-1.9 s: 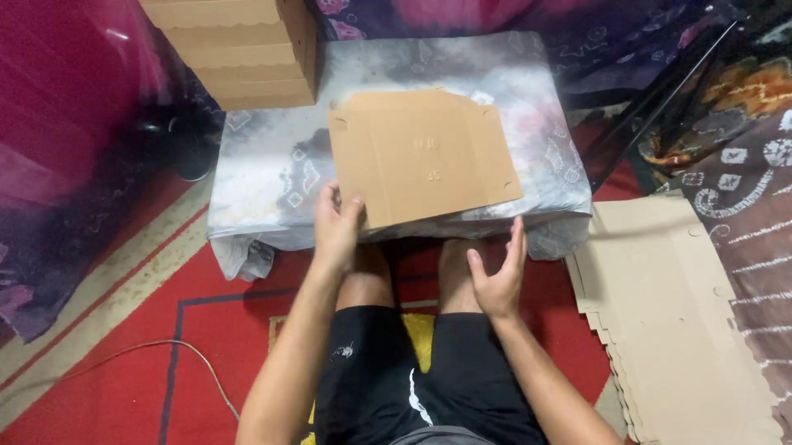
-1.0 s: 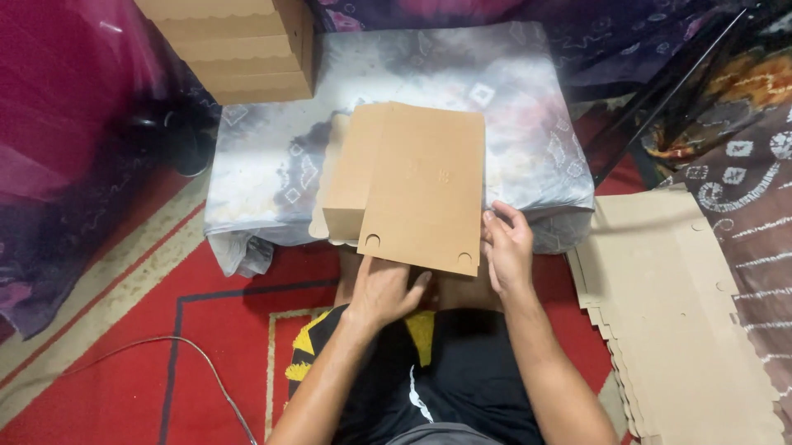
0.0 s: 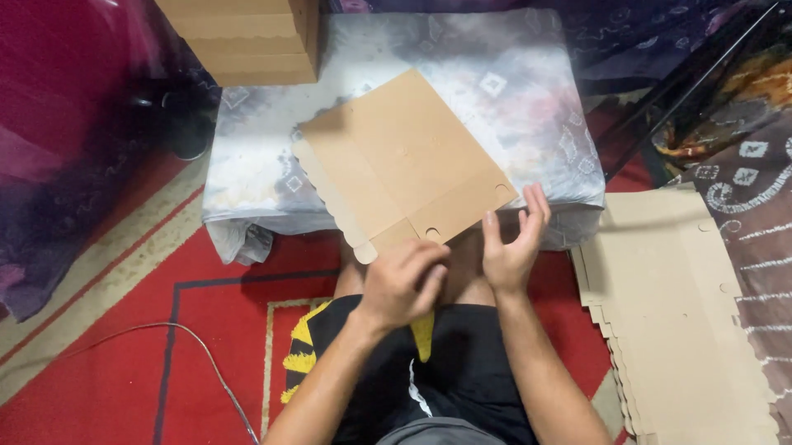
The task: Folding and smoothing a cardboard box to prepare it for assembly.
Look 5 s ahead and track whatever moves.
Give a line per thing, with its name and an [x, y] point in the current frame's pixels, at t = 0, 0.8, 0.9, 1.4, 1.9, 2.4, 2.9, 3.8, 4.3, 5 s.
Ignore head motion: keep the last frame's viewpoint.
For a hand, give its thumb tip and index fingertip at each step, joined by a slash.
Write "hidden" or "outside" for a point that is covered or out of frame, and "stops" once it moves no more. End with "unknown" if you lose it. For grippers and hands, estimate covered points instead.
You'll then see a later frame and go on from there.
brown scalloped-edge cardboard box blank: [402, 164] [410, 168] [413, 171] [418, 175] [422, 172] [424, 165] [421, 155] [417, 154] stops
left hand: [447, 268]/[451, 253] [375, 241]/[383, 237] [395, 245]/[402, 245] [427, 259]/[436, 244] [320, 158]/[303, 111] [347, 89]/[338, 94] [367, 105]/[337, 55] [408, 134]/[395, 108] [409, 151]/[407, 120] [407, 155]/[403, 121]
right hand: [485, 214]/[526, 188] [454, 258]/[456, 203] [447, 267]/[438, 214] [500, 192]/[481, 182] [524, 173]/[507, 166] [522, 151]/[540, 112] [502, 102]/[512, 81] [424, 118]/[442, 90] [419, 135]/[425, 111] [414, 149]/[421, 120]

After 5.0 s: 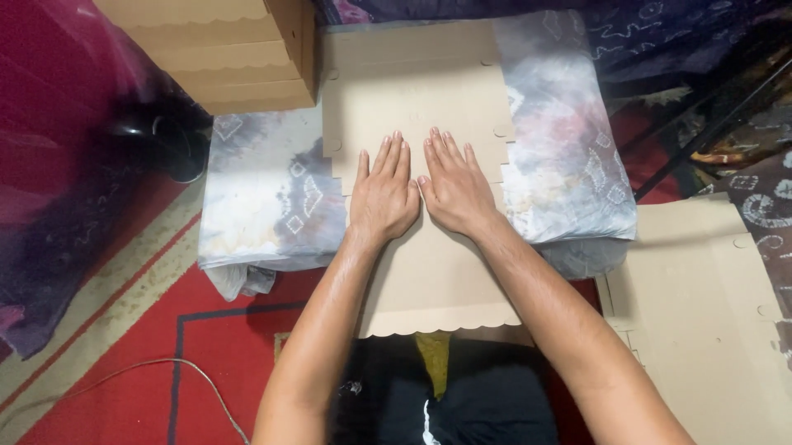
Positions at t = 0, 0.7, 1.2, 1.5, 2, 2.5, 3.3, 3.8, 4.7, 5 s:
left hand: [412, 184]/[407, 144] [407, 180]/[382, 141] [406, 178]/[377, 140] [413, 180]/[405, 144] [415, 181]/[411, 146] [413, 176]/[399, 143] [414, 176]/[400, 144] [436, 208]/[430, 166] [423, 218]/[408, 184] [438, 225]/[426, 190]
right hand: [420, 177]/[427, 143] [421, 176]/[453, 140] [421, 175]/[451, 138] [419, 180]/[424, 147] [421, 182]/[423, 149] [423, 219]/[437, 178] [443, 191]/[455, 158] stops

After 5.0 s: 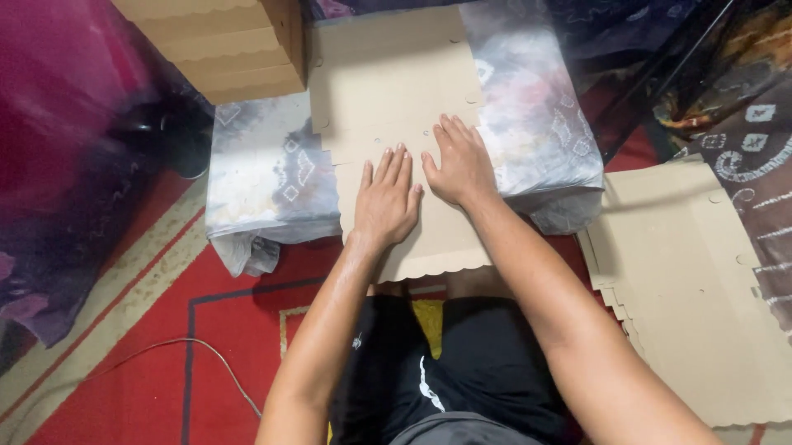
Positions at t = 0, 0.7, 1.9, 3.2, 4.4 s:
brown scalloped-edge cardboard box blank: [405, 143] [403, 140] [404, 138] [408, 156] [422, 199]
left hand: [420, 185]/[409, 156] [425, 188]/[417, 155] [382, 267]/[383, 259] [342, 142]/[326, 123] [331, 150]/[324, 138]
right hand: [421, 155]/[435, 127] [423, 153]/[436, 129] [467, 251]/[460, 242] [474, 109]/[492, 91] [498, 116]/[496, 100]

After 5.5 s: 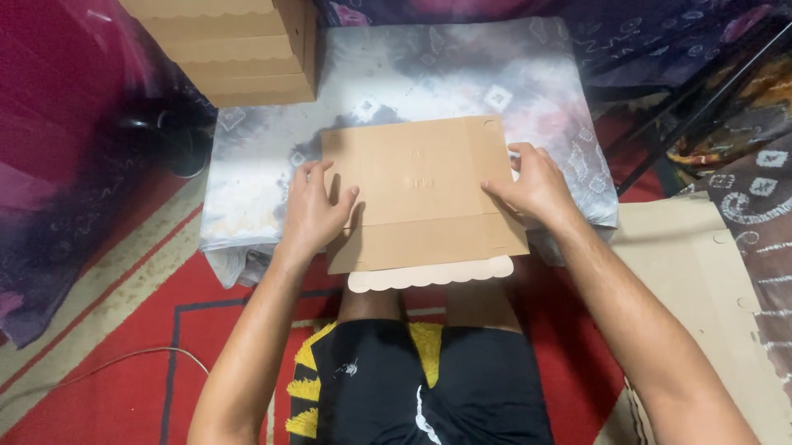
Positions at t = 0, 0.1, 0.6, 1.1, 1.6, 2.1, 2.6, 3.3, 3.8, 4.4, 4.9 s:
brown scalloped-edge cardboard box blank: [421, 200] [420, 199] [424, 193] [423, 198] [424, 195] [424, 195] [429, 194] [424, 179] [415, 130] [420, 142] [429, 157]
left hand: [354, 190]/[329, 165] [349, 183]/[329, 161] [344, 180]/[333, 161] [330, 167]/[322, 153] [330, 166]/[321, 151] [322, 165]/[322, 149] [316, 159]/[321, 142] [295, 121]/[317, 116] [342, 111]/[328, 93] [352, 171]/[352, 141] [359, 185]/[364, 162]
right hand: [482, 185]/[513, 148] [488, 182]/[515, 147] [504, 163]/[520, 123] [510, 148]/[515, 123] [509, 143]/[511, 125] [520, 130]/[508, 120] [518, 133]/[507, 118] [514, 123]/[501, 122] [516, 69]/[517, 68] [483, 164]/[476, 138] [498, 177]/[501, 147]

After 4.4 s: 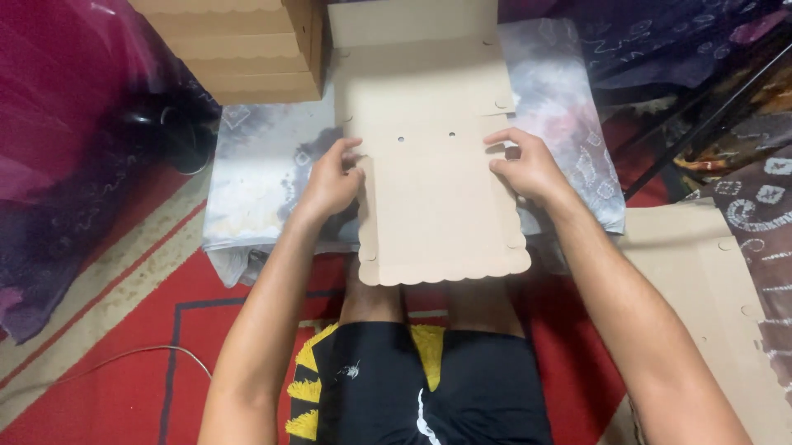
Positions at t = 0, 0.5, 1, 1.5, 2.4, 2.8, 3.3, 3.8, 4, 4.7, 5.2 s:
brown scalloped-edge cardboard box blank: [427, 143] [435, 159] [443, 160] [462, 167] [447, 164] [440, 155] [439, 152] [442, 162] [441, 160] [438, 160] [433, 162]
left hand: [357, 171]/[358, 141] [364, 186]/[370, 163] [388, 205]/[383, 178] [408, 219]/[402, 191] [377, 233]/[385, 199] [409, 282]/[406, 281] [409, 284]/[406, 268] [354, 231]/[357, 210] [346, 212]/[361, 188] [353, 223]/[374, 195] [345, 154]/[339, 136]
right hand: [490, 167]/[483, 140] [504, 180]/[508, 149] [511, 174]/[519, 159] [537, 178]/[539, 154] [503, 305]/[493, 254] [500, 277]/[493, 255] [490, 273]/[489, 261] [501, 284]/[494, 278] [506, 279]/[501, 268] [499, 281]/[496, 269] [476, 291]/[471, 237]

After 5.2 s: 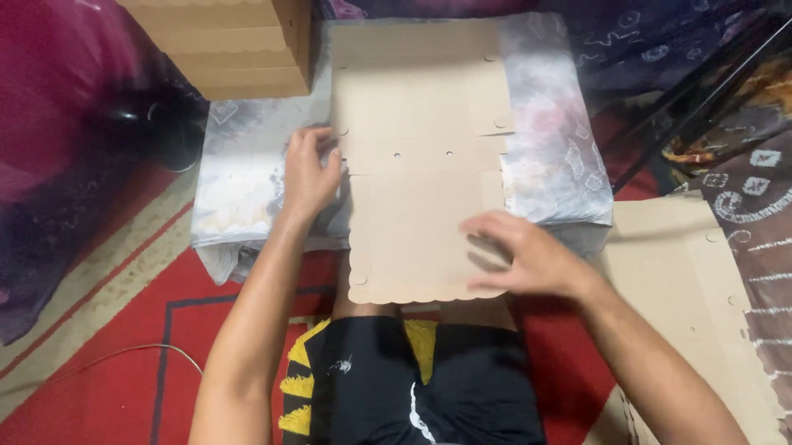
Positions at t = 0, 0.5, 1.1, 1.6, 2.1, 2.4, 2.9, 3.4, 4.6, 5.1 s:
brown scalloped-edge cardboard box blank: [424, 158] [428, 171] [433, 120] [428, 112] [427, 112] [424, 104] stops
left hand: [336, 151]/[329, 132] [339, 124]/[325, 108] [338, 82]/[338, 71] [364, 120]/[361, 91] [395, 239]/[393, 227] [388, 208]/[385, 195] [400, 220]/[407, 205] [416, 241]/[399, 201] [424, 260]/[420, 204] [429, 255]/[431, 204]
right hand: [467, 285]/[461, 232] [493, 117]/[500, 103] [519, 81]/[515, 64] [497, 114]/[503, 88] [483, 226]/[480, 219] [476, 210]/[478, 186] [448, 238]/[461, 205] [456, 249]/[474, 200] [445, 257]/[455, 201] [440, 257]/[443, 198]

